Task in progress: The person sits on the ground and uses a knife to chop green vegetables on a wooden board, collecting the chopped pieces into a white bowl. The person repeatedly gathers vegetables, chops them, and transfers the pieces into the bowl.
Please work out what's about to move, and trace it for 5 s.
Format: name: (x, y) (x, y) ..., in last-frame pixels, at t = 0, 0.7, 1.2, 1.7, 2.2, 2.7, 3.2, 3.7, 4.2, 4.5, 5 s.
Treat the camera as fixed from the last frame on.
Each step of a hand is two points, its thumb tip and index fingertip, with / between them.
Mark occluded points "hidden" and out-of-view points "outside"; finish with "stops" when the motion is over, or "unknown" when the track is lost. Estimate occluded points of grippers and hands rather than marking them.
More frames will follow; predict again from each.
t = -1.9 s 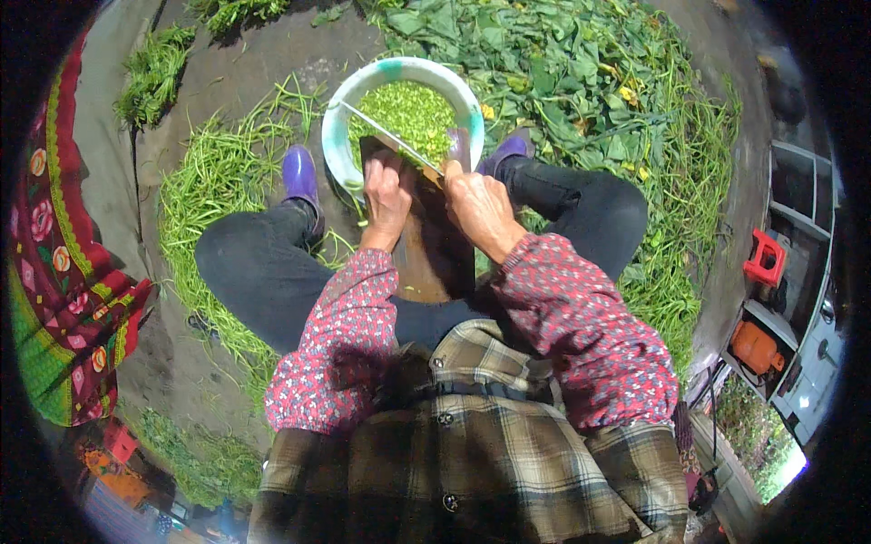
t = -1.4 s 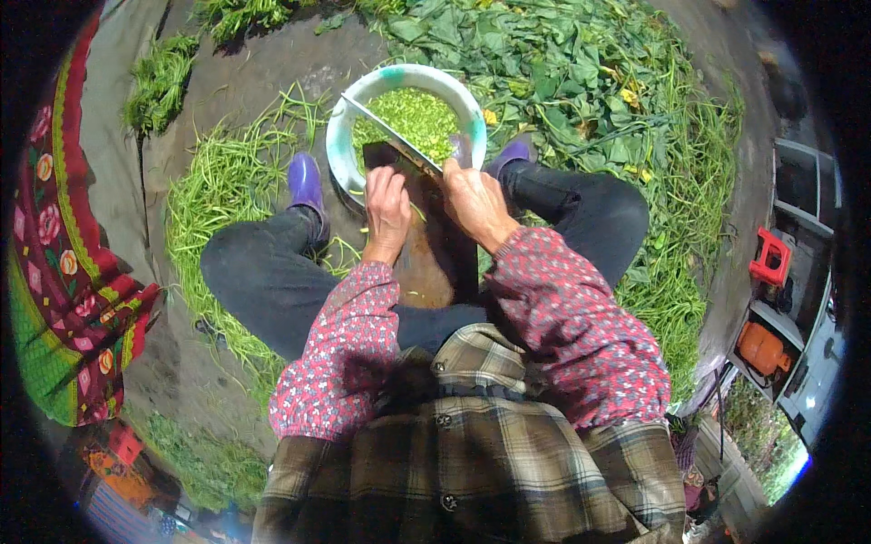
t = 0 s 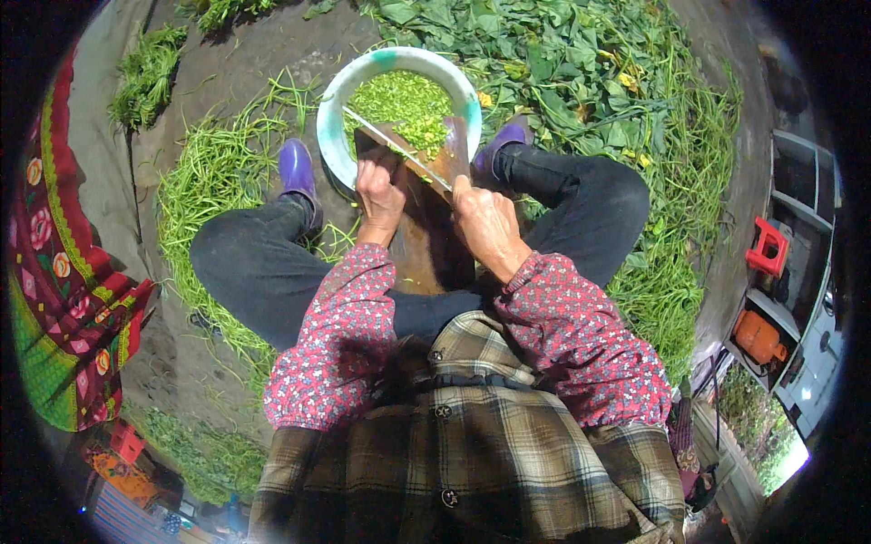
steel cleaver: (397, 147) (386, 150) (394, 116) (388, 143) (394, 138) (391, 154) (391, 121) (380, 132) (407, 134) (398, 132) (397, 124)
left hand: (392, 169)/(392, 161) (393, 172)/(394, 155) (400, 164)/(400, 156) (391, 173)/(395, 161) (399, 164)/(388, 147) (397, 171)/(396, 147) (393, 172)/(394, 162) (395, 180)/(395, 172) (389, 179)/(390, 170) (393, 175)/(395, 166) (394, 151)/(392, 142)
right hand: (461, 202)/(465, 197) (455, 195)/(458, 194) (448, 169)/(453, 164) (450, 191)/(454, 191) (458, 196)/(465, 191) (456, 202)/(460, 202) (449, 174)/(452, 170) (434, 180)/(443, 177) (449, 183)/(461, 182) (453, 163)/(466, 159) (469, 165)/(470, 157)

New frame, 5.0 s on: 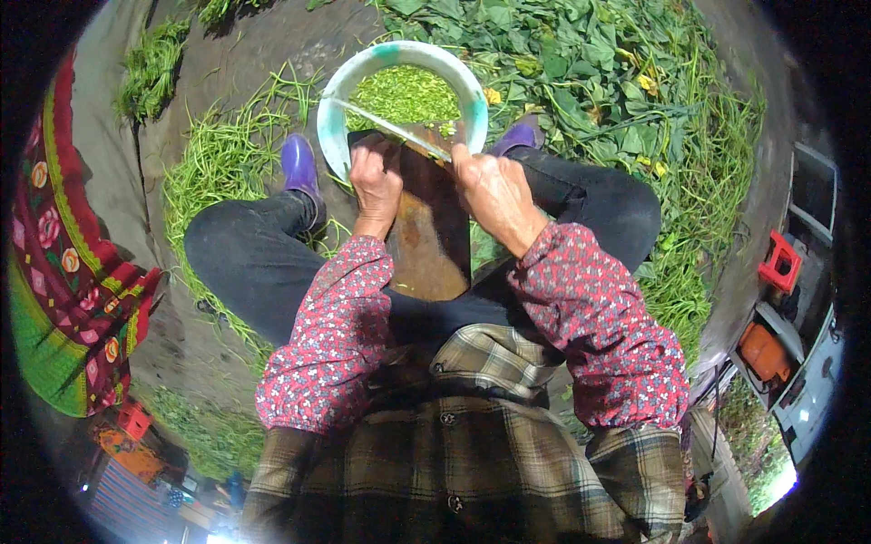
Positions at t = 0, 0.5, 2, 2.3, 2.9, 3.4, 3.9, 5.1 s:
steel cleaver: (392, 129) (396, 153) (379, 117) (368, 138) (362, 127) stops
bunch of green stems: (380, 148) (378, 164) (370, 157) (368, 164) stops
left hand: (392, 153)/(390, 144) (392, 157)/(393, 143) (390, 165)/(394, 157) (386, 169)/(386, 155) (390, 170)/(393, 160) (389, 168)/(391, 155) (380, 178)/(384, 171) (385, 176)/(387, 169)
right hand: (466, 173)/(467, 165) (469, 199)/(473, 199) (438, 166)/(444, 160) (433, 186)/(437, 182) (429, 177)/(432, 167) (432, 183)/(432, 174) (431, 186)/(434, 182) (433, 181)/(435, 175)

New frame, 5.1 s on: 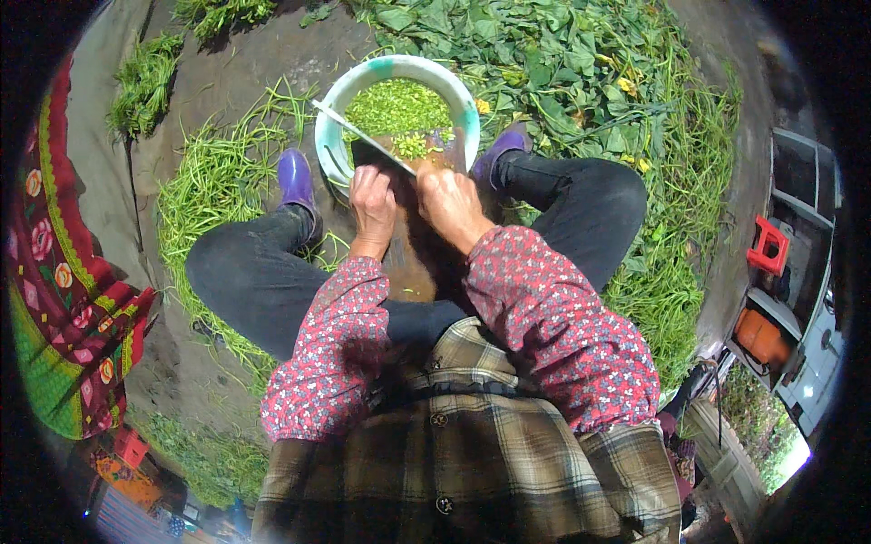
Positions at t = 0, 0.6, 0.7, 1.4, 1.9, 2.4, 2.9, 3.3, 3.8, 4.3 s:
steel cleaver: (366, 137) (371, 133) (376, 152) (379, 135) (394, 123) (382, 140) (374, 128) (372, 147) (365, 142) (400, 129)
right hand: (432, 186)/(434, 179) (430, 188)/(431, 180) (437, 200)/(440, 195) (450, 180)/(451, 174) (453, 179)/(458, 174) (441, 190)/(444, 186) (432, 179)/(435, 174) (435, 194)/(438, 188) (426, 187)/(432, 184) (445, 186)/(457, 183)

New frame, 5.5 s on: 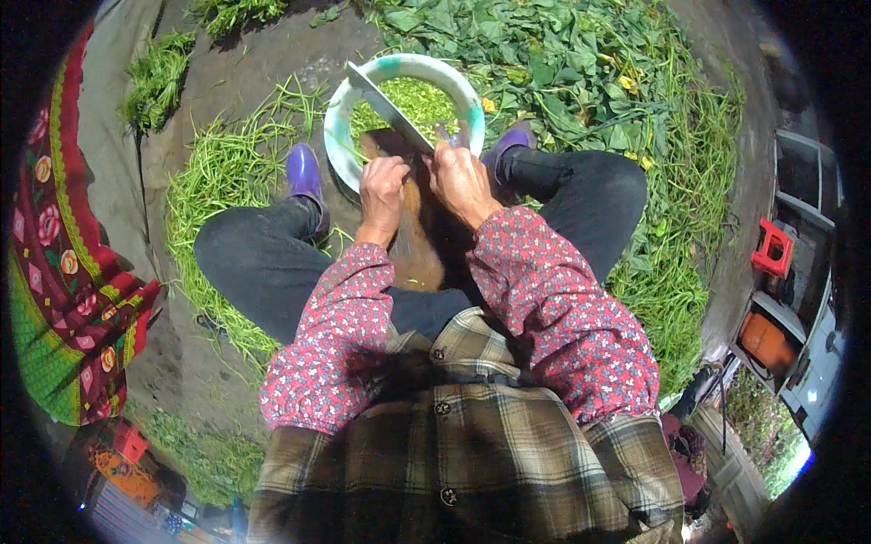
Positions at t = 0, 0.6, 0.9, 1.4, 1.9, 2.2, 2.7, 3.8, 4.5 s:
steel cleaver: (391, 113) (387, 123) (397, 114) (380, 125) (416, 106) (397, 116) (364, 117) (368, 108) (369, 111)
bunch of green stems: (366, 159) (370, 149) (371, 147) (361, 151) (386, 152) (395, 162) (396, 166) (384, 167) (387, 161)
left hand: (399, 177)/(403, 174) (399, 175)/(402, 170) (400, 171)/(401, 165) (392, 176)/(394, 165) (410, 191)/(411, 186) (415, 200)/(413, 195) (393, 182)/(385, 177) (378, 177)/(373, 174) (381, 174)/(374, 173)
right hand: (437, 167)/(441, 161) (425, 168)/(438, 169) (428, 164)/(442, 168) (416, 172)/(429, 175) (446, 161)/(456, 158) (444, 169)/(446, 153) (417, 158)/(425, 153) stops

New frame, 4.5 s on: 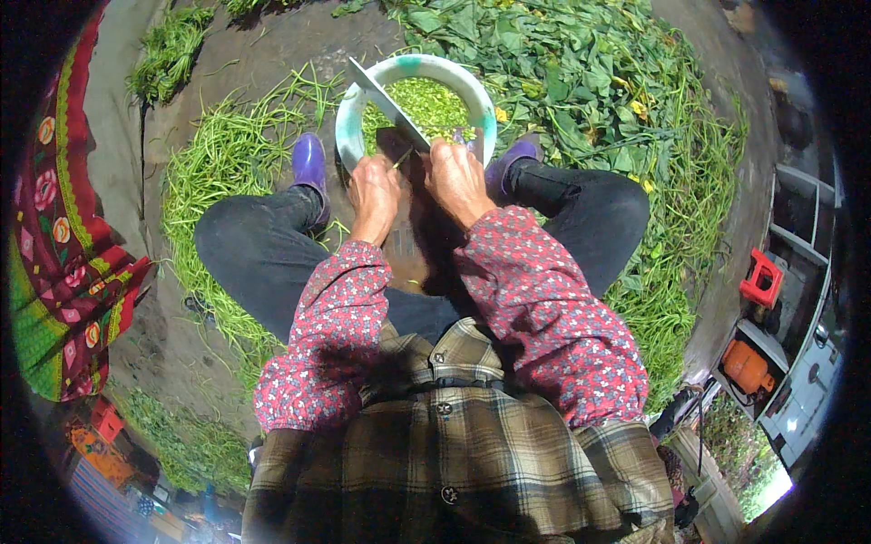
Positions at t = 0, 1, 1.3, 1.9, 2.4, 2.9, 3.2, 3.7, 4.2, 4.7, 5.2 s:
steel cleaver: (389, 107) (399, 95) (408, 95) (404, 96) (404, 99) (411, 95) (397, 101) (405, 94) (404, 96) (396, 105) (392, 107)
bunch of green stems: (400, 159) (413, 157) (406, 167) (412, 161) (418, 159) (416, 162) (413, 161) (419, 158) (417, 163) (415, 165) (409, 165)
left hand: (392, 171)/(385, 170) (405, 165)/(403, 157) (402, 171)/(397, 163) (404, 172)/(403, 169) (410, 166)/(408, 160) (406, 172)/(404, 165) (409, 169)/(406, 163) (410, 162)/(410, 155) (409, 167)/(406, 161) stops

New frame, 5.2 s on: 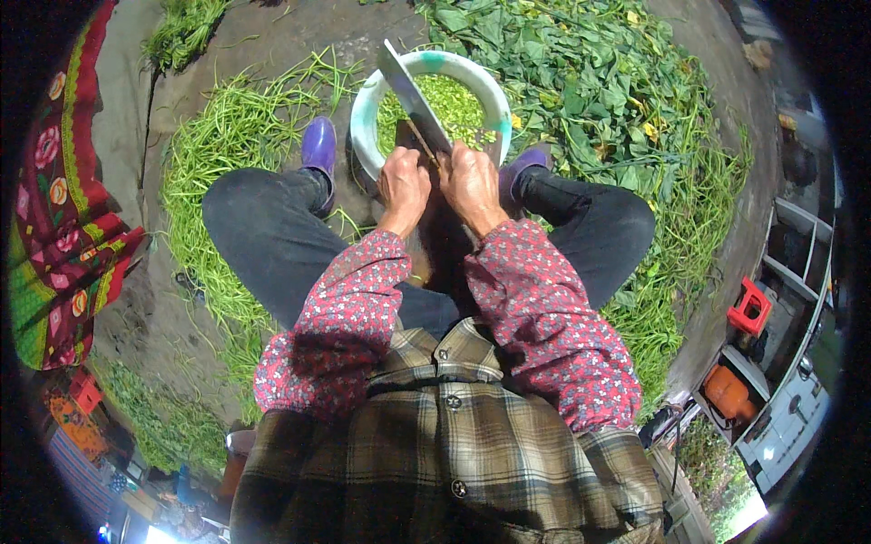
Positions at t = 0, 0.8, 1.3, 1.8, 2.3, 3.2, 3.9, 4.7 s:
steel cleaver: (415, 101) (443, 170) (444, 109) (445, 123) (450, 122) (467, 127) (469, 127) (466, 117)
left hand: (421, 166)/(417, 158) (345, 126)/(339, 120) (395, 127)/(404, 109) (488, 279)/(511, 252) (508, 266)/(522, 246) (387, 133)/(373, 146) (409, 123)/(407, 137) (395, 169)/(394, 165)
right hand: (444, 156)/(457, 159) (511, 190)/(512, 186) (512, 128)/(516, 125) (506, 144)/(497, 133) (488, 158)/(487, 157) (510, 163)/(500, 139) (512, 163)/(497, 137) (537, 163)/(529, 143)

